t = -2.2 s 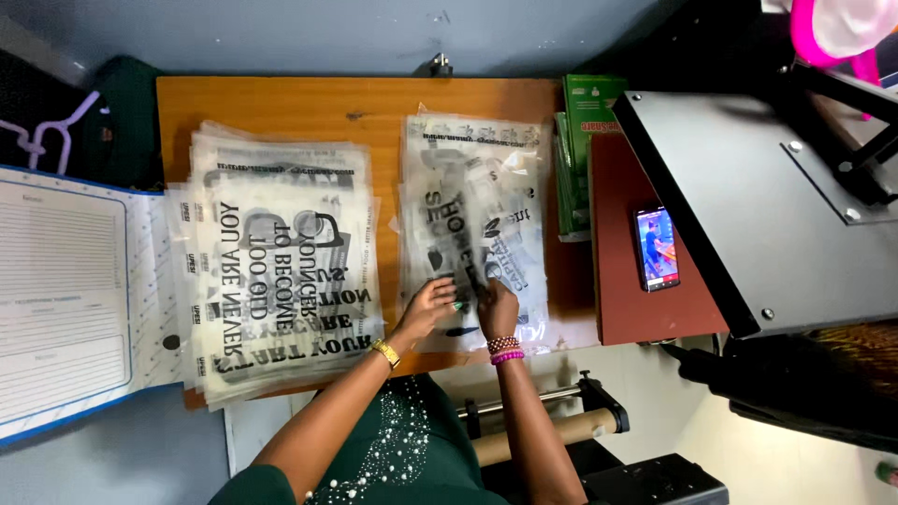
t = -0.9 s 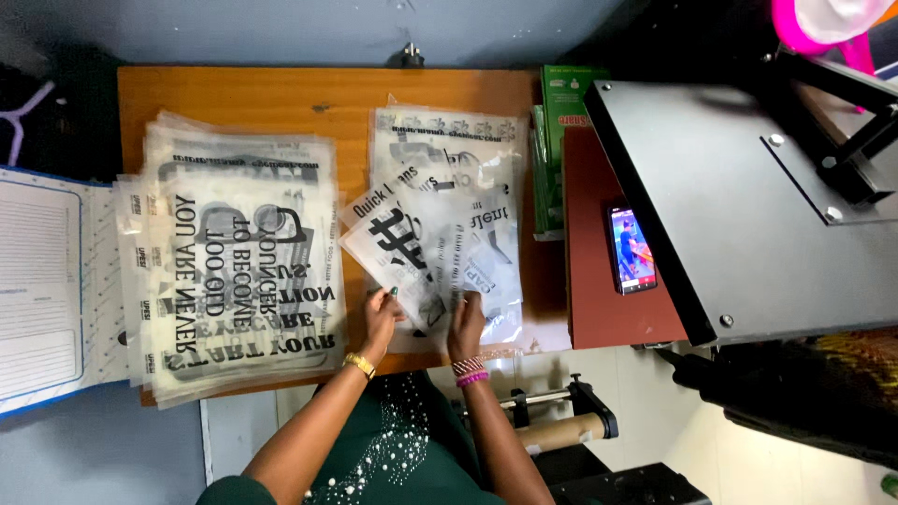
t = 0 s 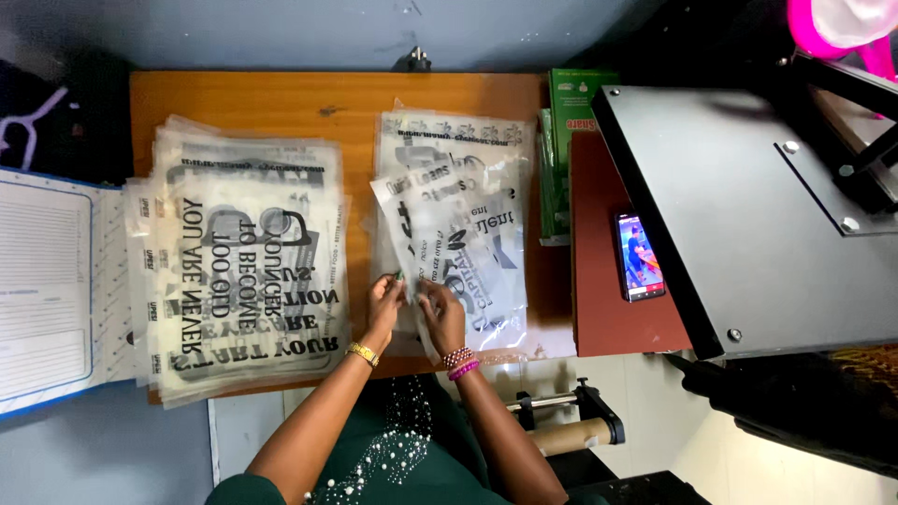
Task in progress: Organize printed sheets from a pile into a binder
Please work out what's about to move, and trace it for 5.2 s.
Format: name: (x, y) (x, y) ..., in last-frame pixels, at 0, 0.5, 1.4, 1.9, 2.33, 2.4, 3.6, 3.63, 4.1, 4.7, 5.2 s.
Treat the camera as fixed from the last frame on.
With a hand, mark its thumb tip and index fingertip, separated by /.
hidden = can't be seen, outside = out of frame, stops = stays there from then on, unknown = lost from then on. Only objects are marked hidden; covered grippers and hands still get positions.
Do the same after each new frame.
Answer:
bunch of translucent sheets printed Sages, Swift Capital and Quick Loans: (442, 252) (449, 262) (471, 264) (415, 268) (420, 266) (419, 262) (373, 248) (371, 245) (382, 259) (386, 260) (402, 265)
left hand: (400, 278)/(403, 281) (391, 283)/(396, 283) (333, 274)/(337, 272) (392, 292)/(393, 264) (395, 284)/(383, 275) (390, 288)/(386, 277) (331, 261)/(335, 261) (329, 256)/(337, 268) (347, 259)/(344, 254) (349, 260)/(341, 241) (370, 270)/(364, 260)
right hand: (420, 296)/(422, 283) (453, 291)/(454, 290) (551, 301)/(550, 302) (406, 301)/(429, 306) (410, 296)/(415, 308) (416, 292)/(419, 305) (358, 287)/(359, 275) (362, 289)/(361, 275) (359, 290)/(352, 280) (421, 254)/(444, 224) (410, 269)/(448, 238)

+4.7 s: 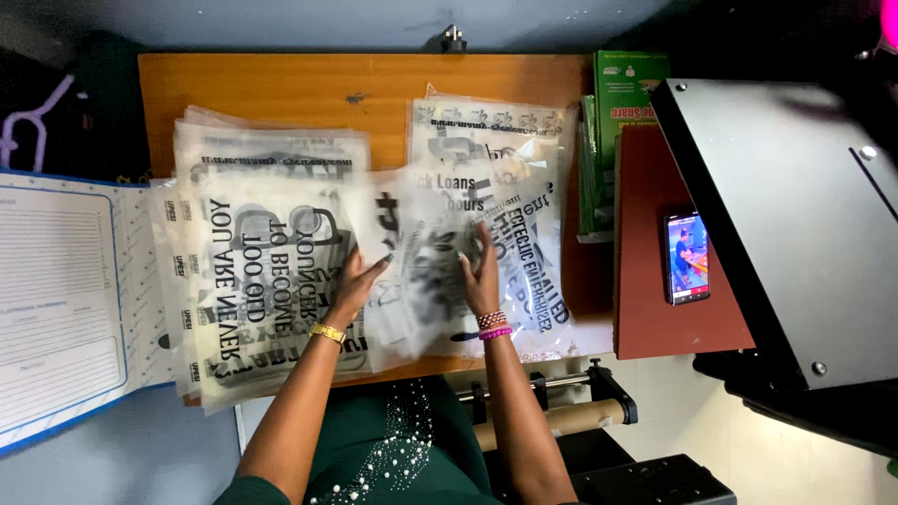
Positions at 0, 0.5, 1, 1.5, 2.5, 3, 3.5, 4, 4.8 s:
bunch of translucent sheets printed Sages, Swift Capital and Quick Loans: (418, 260) (434, 264) (454, 241) (458, 259) (373, 223) (282, 259) (280, 247) (271, 254) (272, 248)
left hand: (379, 259)/(369, 238) (401, 269)/(395, 259) (399, 266)/(372, 240) (393, 278)/(409, 228) (313, 257)/(306, 244) (226, 296)/(209, 261) (211, 287)/(207, 263) (275, 289)/(275, 252) (311, 287)/(319, 254)
right hand: (455, 254)/(479, 223) (441, 267)/(482, 236) (495, 252)/(510, 250) (508, 261)/(510, 238) (434, 246)/(445, 240) (344, 282)/(348, 262) (349, 264)/(350, 251) (346, 267)/(354, 252) (488, 294)/(506, 265)

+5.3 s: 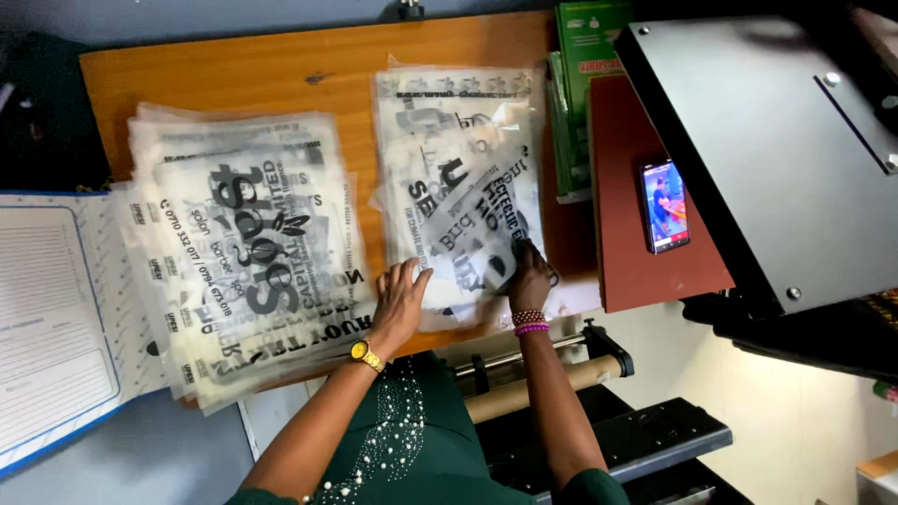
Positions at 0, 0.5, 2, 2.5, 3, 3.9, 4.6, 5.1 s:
bunch of translucent sheets printed Home Boys Hills United and Bridge Talent: (484, 236) (514, 240) (278, 256) (262, 258) (265, 249) stops
translucent sheet printed Usher Security: (442, 203) (442, 203) (442, 203) (442, 203) (442, 203) (456, 231) (489, 197) (517, 228)
left hand: (414, 294)/(428, 273) (466, 289)/(445, 234) (240, 298)/(216, 272) (233, 298)/(213, 276) (280, 285)/(277, 267) (402, 278)/(399, 263) (433, 271)/(423, 242) (431, 267)/(411, 237)
right hand: (516, 264)/(519, 244) (495, 281)/(494, 261) (334, 275)/(337, 283) (299, 284)/(312, 280) (309, 292)/(310, 272) (430, 283)/(462, 235) (502, 247)/(505, 238) (519, 260)/(510, 270)

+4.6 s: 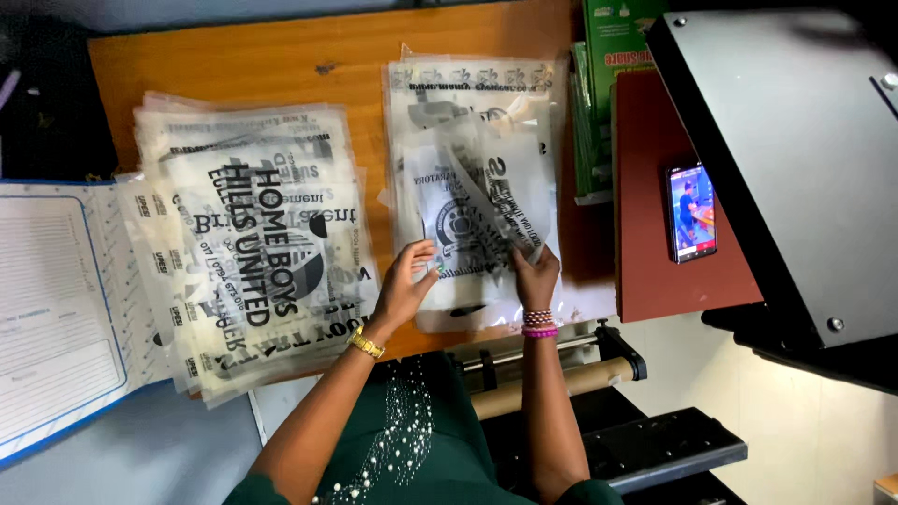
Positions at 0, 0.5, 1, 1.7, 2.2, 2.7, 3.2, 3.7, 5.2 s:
translucent sheet printed Usher Security: (498, 196) (525, 231) (562, 227) (381, 242) (376, 250) (401, 253) (402, 252) (388, 253) (268, 243)
translucent sheet printed Teens Camp 2024: hidden (493, 230) (503, 223) (503, 220) (522, 192) (420, 263) (450, 246) (411, 256) (285, 241)
left hand: (437, 272)/(428, 241) (437, 266)/(417, 234) (443, 269)/(436, 242) (354, 265)/(358, 246) (339, 276)/(342, 255) (374, 251)/(362, 244) (386, 266)/(376, 246) (385, 271)/(374, 253) (310, 276)/(283, 247)
right hand: (511, 248)/(515, 238) (527, 262)/(518, 272) (557, 268)/(552, 252) (468, 226)/(514, 200) (528, 215)/(535, 206) (373, 287)/(405, 236) (422, 268)/(444, 228) (435, 260)/(452, 235) (411, 254)/(413, 241)

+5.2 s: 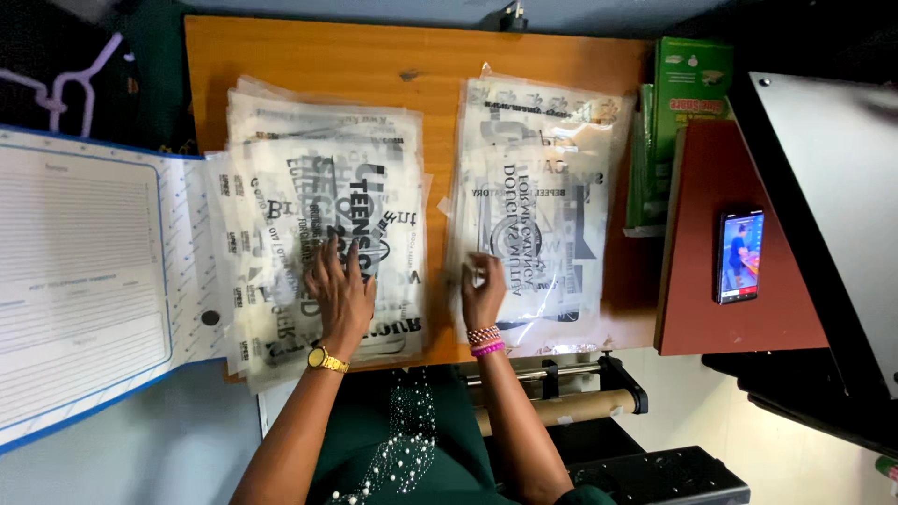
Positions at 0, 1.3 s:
left hand: (373, 276)/(354, 245) (485, 272)/(474, 250)
right hand: (466, 266)/(470, 254) (524, 279)/(538, 250)

